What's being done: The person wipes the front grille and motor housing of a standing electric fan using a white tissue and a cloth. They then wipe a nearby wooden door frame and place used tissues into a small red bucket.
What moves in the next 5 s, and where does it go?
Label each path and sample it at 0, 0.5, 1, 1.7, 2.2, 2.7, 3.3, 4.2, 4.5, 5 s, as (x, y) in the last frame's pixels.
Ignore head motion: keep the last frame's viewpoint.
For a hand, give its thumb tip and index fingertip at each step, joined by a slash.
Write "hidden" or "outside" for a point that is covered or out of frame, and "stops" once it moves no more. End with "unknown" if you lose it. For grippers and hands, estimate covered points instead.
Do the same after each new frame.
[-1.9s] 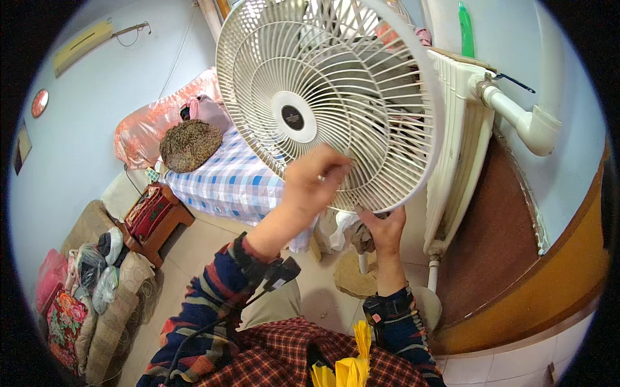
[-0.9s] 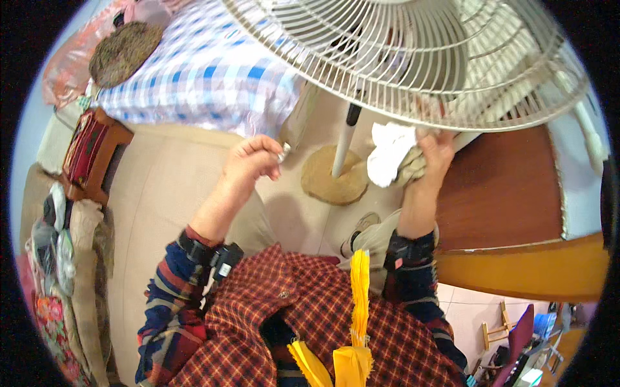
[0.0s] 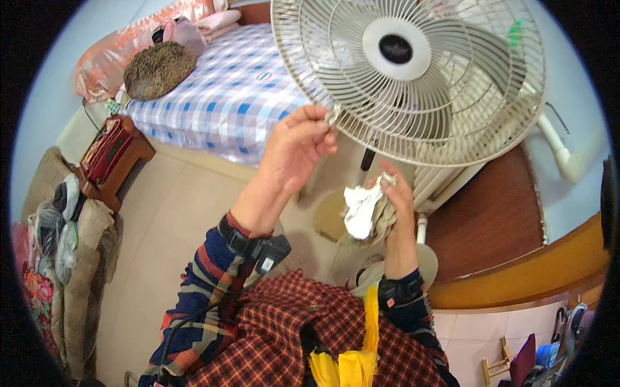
white standing electric fan: (395, 53) (395, 53) (395, 53) (395, 53) (395, 53) (395, 53) (379, 54) (388, 59) (385, 50) (393, 57)
crumpled white tissue: (360, 209) (370, 198) (348, 225) (388, 159) (426, 157) (418, 162) (490, 92) outside (462, 91) (320, 89)
small tissue scrap: (332, 115) (360, 135) (385, 178) (419, 193) hidden hidden hidden hidden hidden hidden
beige cleaning cloth: (383, 221) (382, 223) (375, 233) (398, 238) (433, 228) (414, 207) (427, 189) (424, 194) stops
left hand: (319, 128)/(325, 117) (344, 141)/(350, 134) (375, 177)/(378, 167) (366, 151)/(374, 150) (407, 143)/(412, 146) (410, 171)/(428, 145) (471, 89)/(477, 87) outside (438, 86)/(438, 83) (312, 90)/(313, 83)
right hand: (385, 185)/(378, 169) (399, 178)/(392, 170) (379, 192)/(380, 173) (423, 202)/(418, 192) (456, 189)/(446, 157) (424, 162)/(423, 152) (454, 155)/(466, 137) (449, 165)/(471, 144) (450, 164)/(476, 146) (454, 168)/(474, 149)

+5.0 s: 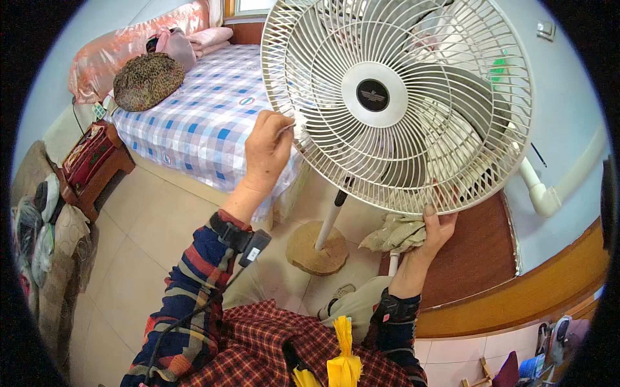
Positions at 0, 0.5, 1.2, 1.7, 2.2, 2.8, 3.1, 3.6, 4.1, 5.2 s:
white standing electric fan: (374, 97) (377, 96) (381, 96) (381, 99) (381, 99) (381, 99) (381, 99) (381, 99) (381, 99) (356, 82)
crumpled white tissue: (298, 127) (321, 121) (288, 162) (360, 230) (361, 205) (321, 160) (308, 154) (334, 181) (385, 211) (431, 127)
white tissue sheet: hidden hidden (467, 340) (467, 340) (410, 351) (365, 225) (320, 219) (288, 225) (326, 252) (385, 176)
beige cleaning cloth: (395, 234) (394, 235) (399, 237) (402, 259) (381, 269) (365, 277) (344, 268) (338, 274) (361, 255) (418, 234)
left hand: (290, 127)/(292, 121) (314, 116)/(315, 107) (282, 155)/(282, 154) (372, 194)/(390, 200) (361, 175)/(374, 164) (295, 156)/(304, 153) (282, 181)/(291, 153) (298, 187)/(311, 162) (368, 213)/(378, 202) (419, 131)/(420, 133)
right hand: (427, 207)/(447, 187) (427, 208)/(449, 189) (431, 205)/(451, 191) (471, 317)/(468, 294) (453, 359)/(443, 349) (399, 232)/(387, 219) (340, 237)/(343, 222) (339, 229)/(338, 211) (371, 214)/(370, 202) (437, 201)/(449, 179)

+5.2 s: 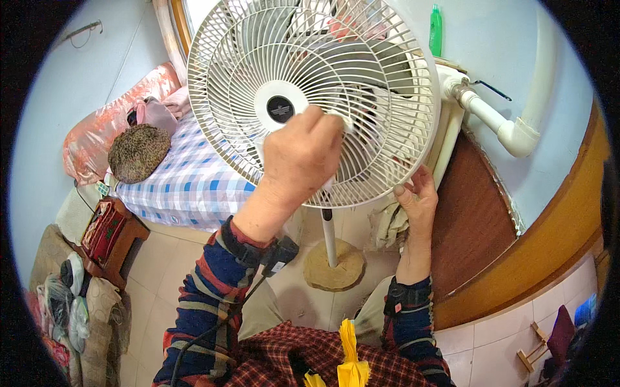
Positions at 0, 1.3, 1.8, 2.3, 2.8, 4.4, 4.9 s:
white standing electric fan: (283, 108) (295, 114) (349, 89) (410, 85) (460, 126) (437, 97) (406, 99)
crumpled white tissue: (343, 123) (252, 156) (267, 242) (240, 263) (212, 269) (204, 270) (196, 301)
white tissue sheet: (325, 184) (251, 206) (261, 274) (238, 294) (215, 297) (209, 295) (202, 323)
beige cleaning cloth: (388, 225) (387, 229) (370, 258) (357, 218) (372, 225) (385, 196) (388, 205)
left hand: (333, 131)/(332, 134) (244, 150)/(242, 148) (265, 241)/(264, 238) (237, 261)/(238, 261) (209, 267)/(211, 273) (200, 268)/(196, 255) (194, 300)/(193, 291)
right hand: (394, 188)/(407, 160) (398, 191)/(420, 161) (369, 222)/(372, 210) (348, 196)/(355, 188) (369, 206)/(379, 198) (379, 175)/(394, 166) (382, 173)/(402, 172)

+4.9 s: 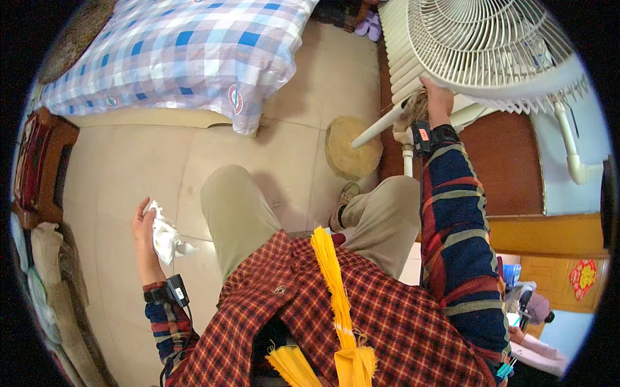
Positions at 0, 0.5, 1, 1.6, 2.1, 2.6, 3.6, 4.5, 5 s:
white standing electric fan: (489, 39) (475, 29) (484, 31) (488, 34) (499, 21) stops
crumpled white tissue: (155, 212) (156, 221) (154, 234) (159, 221) (237, 109) (265, 103) (319, 102) (300, 117) (274, 124)
white tissue sheet: (169, 242) (168, 250) (168, 260) (171, 250) (220, 176) (238, 172) (209, 175) (237, 175) (240, 201)
beige cleaning cloth: (413, 111) (405, 112) (410, 125) (412, 129) (335, 156) (304, 158) (325, 163) (316, 178) (294, 189)
left hand: (153, 211)/(150, 197) (154, 220)/(151, 209) (151, 232)/(149, 222) (155, 218)/(156, 209) (213, 111)/(222, 94) (233, 120)/(238, 111) (183, 117)/(187, 97) (246, 123)/(256, 105) (242, 134)/(226, 91)
right hand: (423, 78)/(438, 87) (415, 82)/(419, 90) (420, 93)/(422, 96) (427, 95)/(429, 108) (336, 113)/(338, 90) (305, 99)/(305, 101) (328, 102)/(319, 98) (307, 118)/(298, 110) (277, 138)/(270, 118)

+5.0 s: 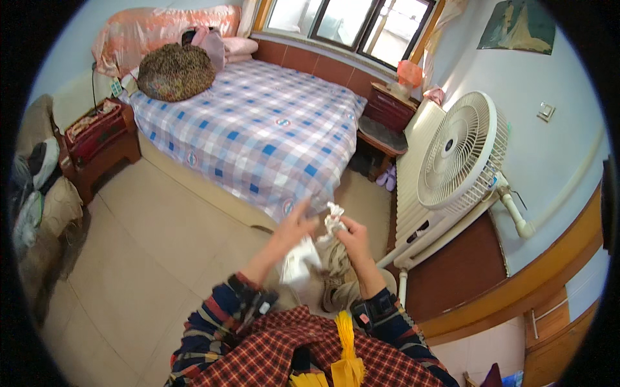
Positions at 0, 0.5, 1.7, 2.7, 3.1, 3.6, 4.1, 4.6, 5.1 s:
crumpled white tissue: (333, 221) (345, 234) (314, 190) (324, 233) hidden hidden hidden hidden hidden
white tissue sheet: (299, 262) (331, 196) (292, 187) (258, 68) (263, 88) (270, 76) (265, 80) outside (263, 104)
beige cleaning cloth: (336, 261) (346, 262) (318, 186) hidden hidden (288, 65) (303, 75) (308, 82) (302, 130)
left hand: (318, 219)/(310, 195) (344, 150)/(328, 114) (293, 172)/(291, 175) (254, 56)/(252, 51) (265, 78)/(262, 84) (279, 67)/(281, 72) (278, 69)/(283, 74) outside (276, 94)/(281, 102)
right hand: (334, 228)/(331, 217) (347, 232)/(343, 225) (320, 168)/(313, 164) (333, 197)/(334, 200) (348, 207)/(352, 215) (311, 55)/(304, 63) (326, 74)/(325, 78) (314, 79)/(310, 82) (307, 126)/(305, 129)

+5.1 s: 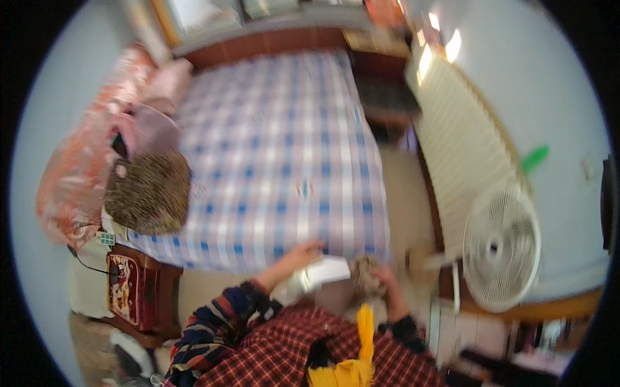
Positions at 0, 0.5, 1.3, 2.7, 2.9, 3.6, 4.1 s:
white tissue sheet: (318, 275) (313, 346) (330, 349) outside outside outside outside
beige cleaning cloth: (366, 277) (376, 327) (371, 338) (328, 371) (314, 372) (310, 368) (307, 376)
stool with maroon cushion: hidden (411, 347) (411, 347) (398, 350) (398, 350) (402, 340) (353, 335)
left hand: (321, 254)/(322, 242) (324, 344)/(329, 343) (356, 336)/(355, 326) (319, 380)/(321, 371) (309, 381)/(311, 373) (304, 378)/(306, 370) (301, 380)/(301, 374)
right hand: (369, 275)/(364, 265) (374, 323)/(371, 323) (372, 340)/(369, 335) (396, 364)/(402, 361) (400, 368)/(400, 376) (403, 360)/(403, 358) (368, 354)/(370, 348)

